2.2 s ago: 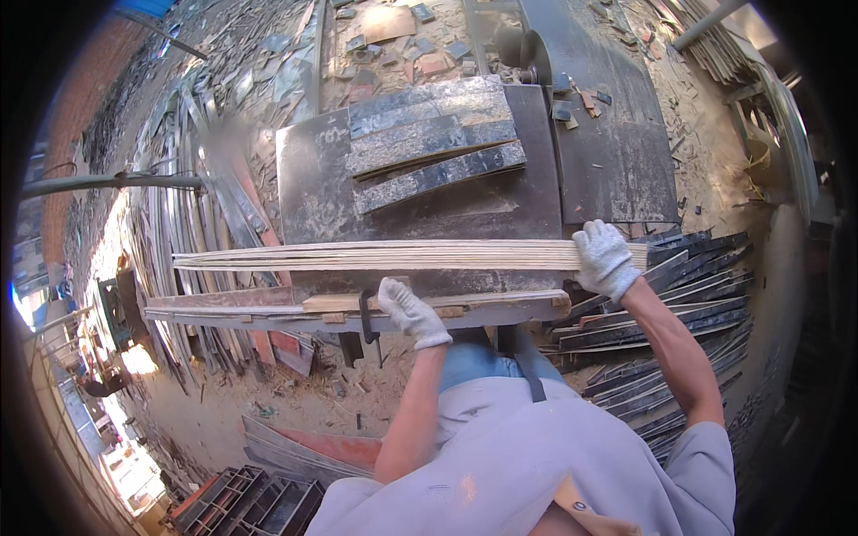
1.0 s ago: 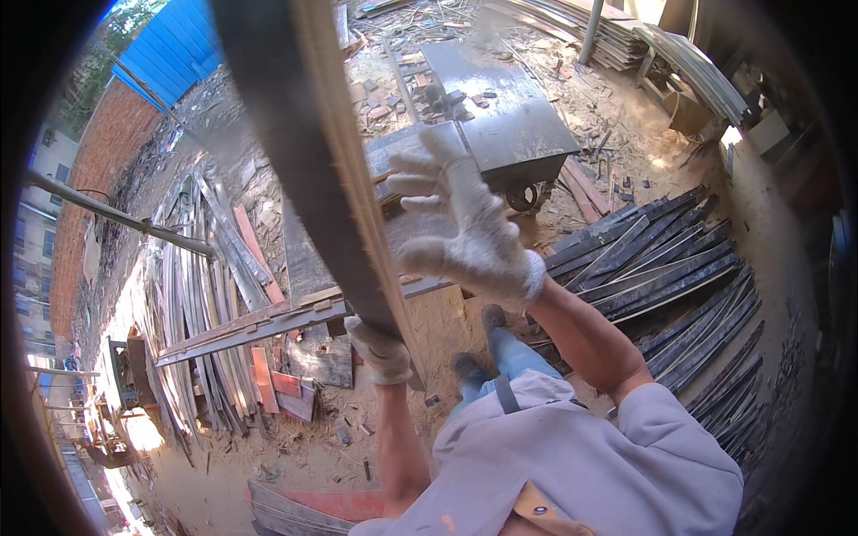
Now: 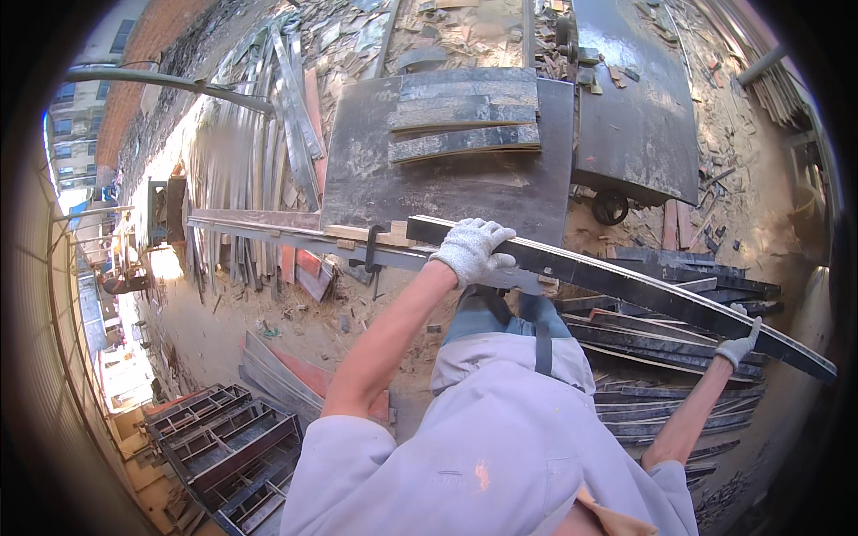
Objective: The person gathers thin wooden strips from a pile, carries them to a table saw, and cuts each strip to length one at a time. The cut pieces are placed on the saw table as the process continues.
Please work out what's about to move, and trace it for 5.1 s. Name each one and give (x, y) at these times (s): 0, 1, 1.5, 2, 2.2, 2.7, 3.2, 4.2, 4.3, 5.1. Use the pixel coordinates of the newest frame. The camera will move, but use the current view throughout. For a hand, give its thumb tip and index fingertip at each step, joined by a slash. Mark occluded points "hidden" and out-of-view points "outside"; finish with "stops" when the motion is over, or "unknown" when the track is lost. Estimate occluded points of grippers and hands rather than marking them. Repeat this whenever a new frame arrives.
long bundle of black-faced plywood strips: (617, 284) (589, 293) (592, 289) (589, 276) (586, 275) (581, 271) (590, 272) (590, 275) (591, 274) (596, 272)
sliding saw table with fence: (446, 181) (446, 181) (468, 176) (469, 176) (472, 170) (471, 179) (474, 167) (464, 167) (465, 165) (475, 172)
left hand: (510, 262)/(510, 234) (483, 266)/(480, 241) (473, 250)/(472, 242) (471, 239)/(467, 236) (473, 237)/(469, 233) (474, 235)/(469, 232) (472, 233)/(469, 230) (467, 236)/(466, 233) (468, 236)/(467, 233) (471, 230)/(468, 226)
right hand: (757, 318)/(744, 306) (738, 308)/(722, 303) (719, 303)/(701, 302) (644, 301)/(680, 272) (643, 291)/(642, 270) (642, 289)/(641, 275) (641, 289)/(640, 273) (617, 263)/(611, 258) (609, 252)/(601, 247) (647, 285)/(645, 273)

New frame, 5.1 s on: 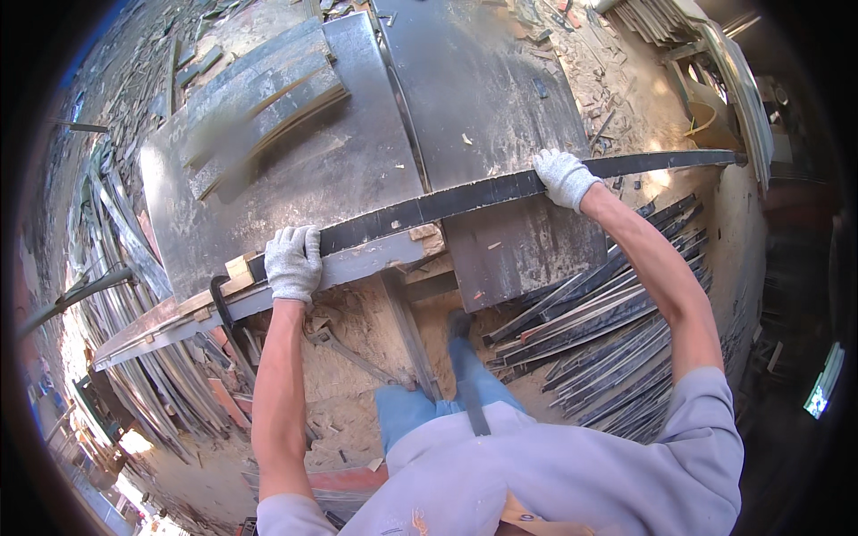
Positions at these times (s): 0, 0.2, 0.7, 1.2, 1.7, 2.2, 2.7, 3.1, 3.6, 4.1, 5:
long bundle of black-faced plywood strips: (483, 194) (480, 193) (473, 194) (569, 216) (531, 101) (498, 64) (497, 66) (497, 54) (494, 60) (496, 56) (497, 64)
sliding saw table with fence: (288, 167) (288, 165) (285, 169) (271, 170) (275, 183) (266, 185) stops
short stack of dusty grey strips: (268, 131) (268, 131) (268, 131) (268, 131) (268, 131) (268, 131) (268, 131) (268, 131) (260, 148) (261, 147) (253, 126)
short bundle of black-faced strips: hidden hidden hidden (335, 240) (342, 239) (243, 174) (280, 200) (288, 201) (278, 188) (278, 188) (293, 203)
left hand: (314, 232)/(310, 231) (315, 231)/(310, 231) (313, 228)/(309, 228) (339, 231)/(320, 225) (353, 275)/(336, 245) (280, 192)/(275, 194) (293, 196)/(301, 202) (301, 201)/(317, 213) (278, 189)/(261, 170) (270, 181)/(272, 172) (295, 193)/(277, 206)
right hand: (552, 178)/(541, 168) (553, 177)/(541, 167) (551, 176)/(541, 166) (572, 226)/(559, 210) (534, 115)/(511, 92) (508, 68)/(482, 54) (505, 68)/(481, 54) (496, 63)/(480, 41) (506, 64)/(480, 47) stops

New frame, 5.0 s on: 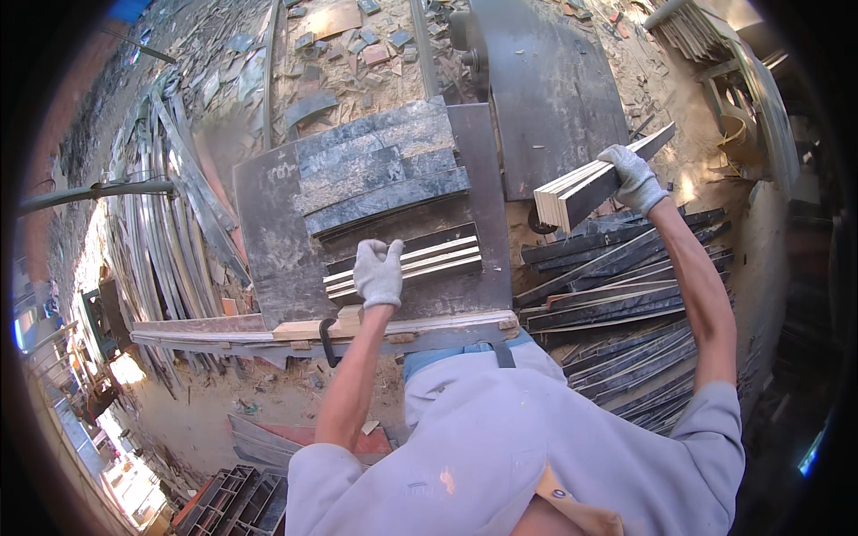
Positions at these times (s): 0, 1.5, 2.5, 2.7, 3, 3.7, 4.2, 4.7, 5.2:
long bundle of black-faced plywood strips: (603, 180) (600, 183) (517, 252) (509, 276) (544, 291) (537, 302) (539, 302) (539, 298) (538, 293)
sliding saw table with fence: (373, 225) (373, 225) (373, 225) (373, 225) (373, 225) (373, 225) (382, 234) (390, 234) (395, 237)
short bundle of black-faced strips: (404, 263) (384, 215) stops
left hand: (400, 244)/(380, 250) (355, 213)/(373, 215) (311, 333)/(317, 328) (325, 306)/(333, 306) (428, 302)/(411, 292) (434, 322)/(426, 300) (428, 315)/(420, 307) (424, 307)/(417, 302) (420, 302)/(416, 296)
right hand: (611, 178)/(600, 158) (605, 183)/(593, 168) (575, 228)/(565, 212) (600, 253)/(592, 237) (625, 286)/(618, 269) (619, 294)/(609, 275) (602, 295)/(597, 281) (598, 291)/(593, 277) (599, 286)/(595, 272)

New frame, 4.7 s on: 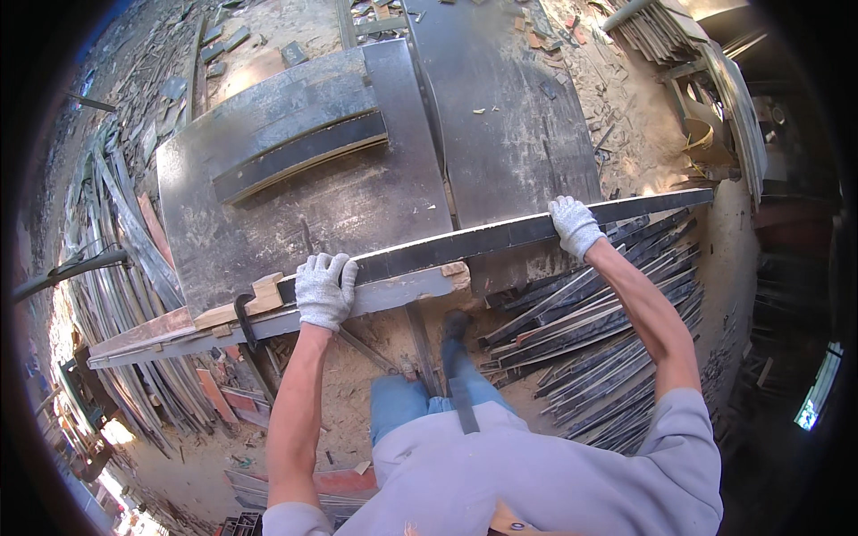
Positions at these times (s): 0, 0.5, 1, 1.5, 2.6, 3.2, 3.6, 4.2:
long bundle of black-faced plywood strips: (493, 237) (490, 231) (489, 232) (581, 257) (556, 214) stops
sliding saw table with fence: (308, 188) (314, 187) (308, 187) (302, 182) (323, 292) stops
short bundle of black-faced strips: hidden hidden hidden (377, 262) (314, 200) (306, 160) (314, 177) (314, 181)
single short grey strip: hidden hidden hidden hidden (309, 111) (309, 111) (309, 111) (323, 91)
left hand: (353, 264)/(346, 260) (347, 258)/(344, 253) (345, 255)/(340, 252) (368, 263)/(349, 247) (289, 219)/(292, 198) (279, 193)/(282, 164) (296, 192)/(295, 179) (294, 124)/(289, 96)
right hand: (565, 229)/(555, 213) (564, 221)/(555, 205) (562, 216)/(552, 202) (574, 266)/(565, 252) (561, 228)/(541, 203) stops

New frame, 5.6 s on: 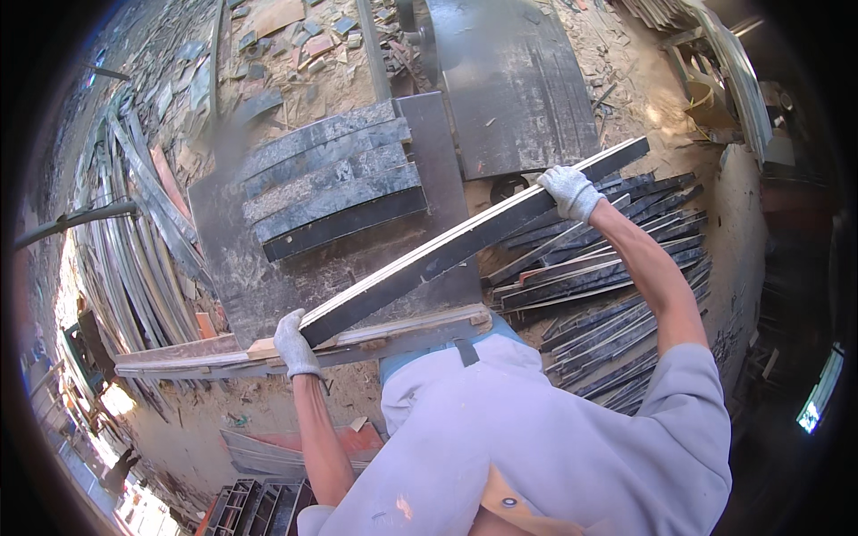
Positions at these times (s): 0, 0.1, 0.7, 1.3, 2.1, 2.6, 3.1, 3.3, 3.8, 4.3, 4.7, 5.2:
long bundle of black-faced plywood strips: (476, 237) (474, 237) (497, 288) (495, 298) (498, 297) (498, 294) (495, 292) (493, 288) (569, 329) (562, 359) (556, 313) (536, 301)
sliding saw table with fence: (338, 241) (338, 241) (338, 241) (338, 241) (348, 237) (356, 234) (358, 245) (356, 245) (345, 246) (346, 258) stops
short bundle of black-faced strips: hidden hidden hidden hidden hidden hidden hidden hidden (414, 306) (417, 276) (347, 289) (356, 254)
left hand: (294, 318)/(300, 311) (297, 309)/(304, 303) (370, 301)/(360, 303) (399, 324)/(391, 304) (395, 314)/(389, 306) (389, 308)/(384, 302) (388, 306)/(383, 300) (388, 302)/(381, 296) (408, 314)/(391, 297) (408, 301)/(386, 273) (356, 274)/(359, 281) (369, 250)/(375, 258)
right hand: (557, 198)/(539, 181) (557, 196)/(540, 177) (590, 271)/(581, 253) (586, 276)/(577, 259) (576, 280)/(571, 265) (573, 279)/(570, 264) (574, 275)/(569, 263) (573, 272)/(568, 259) (577, 355)/(585, 342) (553, 377)/(567, 358) (554, 336)/(566, 313) (547, 326)/(554, 309)

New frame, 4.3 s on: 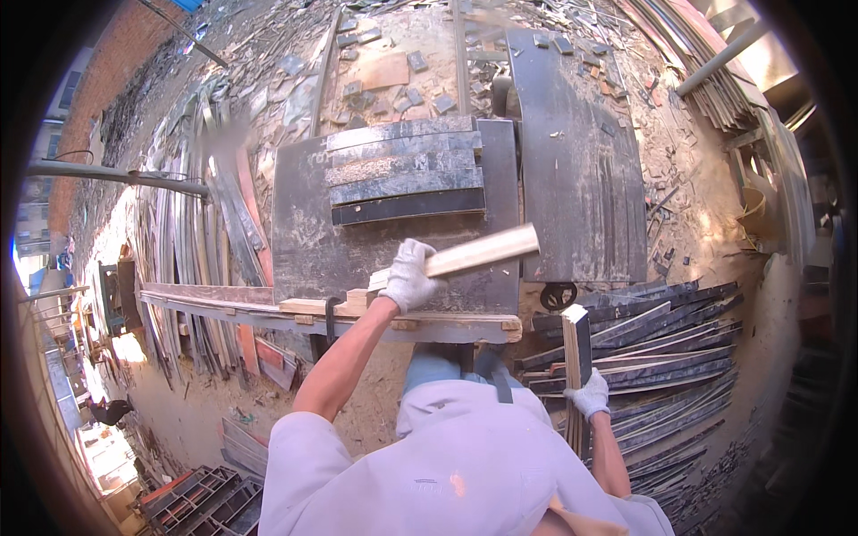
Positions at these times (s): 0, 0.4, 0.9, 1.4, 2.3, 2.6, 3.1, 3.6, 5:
long bundle of black-faced plywood strips: (578, 375) (577, 327) (559, 310) (498, 305) (508, 308) (504, 314) (495, 322) (494, 324) (502, 304)
sliding saw table with fence: (397, 228) (397, 228) (397, 228) (397, 228) (397, 228) (397, 228) (397, 228) (397, 228) (416, 240)
short bundle of black-faced strips: (456, 259) (393, 262) (407, 239) stops
left hand: (444, 281)/(430, 252) (404, 249)/(404, 262) (419, 237)/(422, 249) (394, 290)/(396, 272) (422, 306)/(424, 290) (436, 322)/(439, 301) (427, 324)/(428, 304) (427, 324)/(428, 305) (441, 299)/(437, 292)
right hand: (567, 392)/(583, 375) (572, 348)/(586, 328) (566, 334)/(574, 318) (495, 313)/(491, 288) (563, 331)/(563, 301) (563, 324)/(562, 303) (559, 328)/(555, 313) (590, 323)/(583, 297) (585, 307)/(584, 292)

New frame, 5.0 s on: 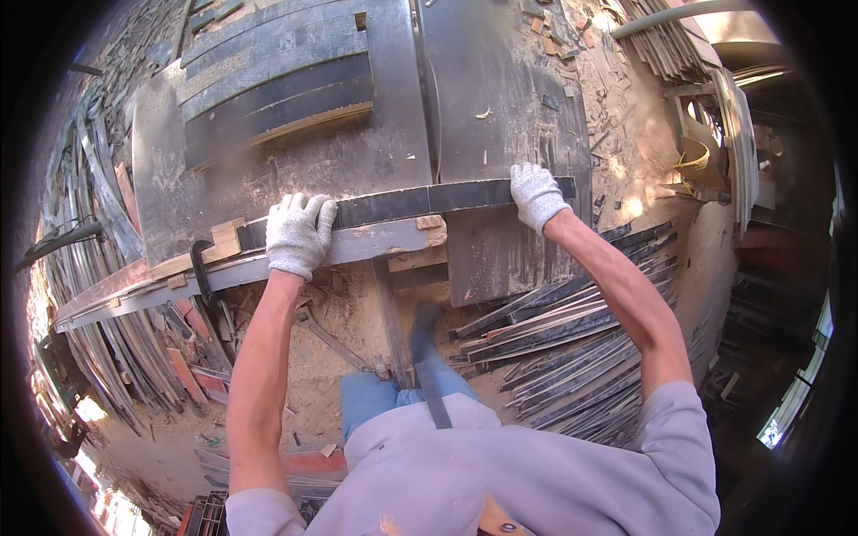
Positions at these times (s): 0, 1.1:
long bundle of black-faced plywood strips: (416, 202) (542, 285)
right hand: (525, 196)/(519, 177) (529, 315)/(542, 290)

